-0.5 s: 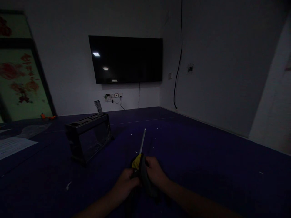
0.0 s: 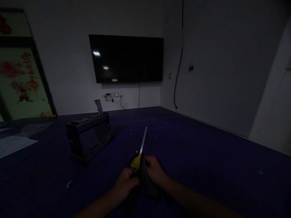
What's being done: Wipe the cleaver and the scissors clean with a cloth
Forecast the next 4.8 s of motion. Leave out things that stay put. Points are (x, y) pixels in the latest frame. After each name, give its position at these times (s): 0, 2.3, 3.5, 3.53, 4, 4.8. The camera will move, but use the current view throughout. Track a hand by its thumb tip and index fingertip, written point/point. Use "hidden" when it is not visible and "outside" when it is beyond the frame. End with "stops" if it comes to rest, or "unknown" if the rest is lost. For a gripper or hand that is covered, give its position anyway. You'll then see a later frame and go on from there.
left hand: (141, 182)/(141, 184) (140, 167)/(141, 179) (141, 170)/(140, 181) (141, 170)/(140, 181) (138, 167)/(139, 177) (142, 172)/(138, 173)

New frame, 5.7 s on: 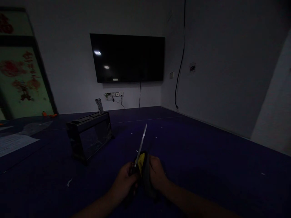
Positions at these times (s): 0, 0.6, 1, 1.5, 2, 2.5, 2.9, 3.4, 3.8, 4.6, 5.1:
right hand: (143, 159)/(136, 166) (143, 160)/(138, 168) (143, 160)/(139, 168) (143, 159)/(139, 169) (143, 160)/(139, 169) (142, 159)/(140, 170) (142, 160)/(141, 170) (142, 159)/(141, 170) (142, 159)/(142, 170) (141, 160)/(141, 171) (141, 161)/(137, 169)

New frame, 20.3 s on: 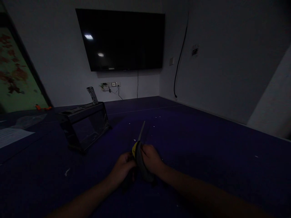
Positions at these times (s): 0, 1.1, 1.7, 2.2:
right hand: (137, 149)/(137, 158) (137, 147)/(138, 158) (138, 144)/(134, 150) (138, 146)/(135, 151)

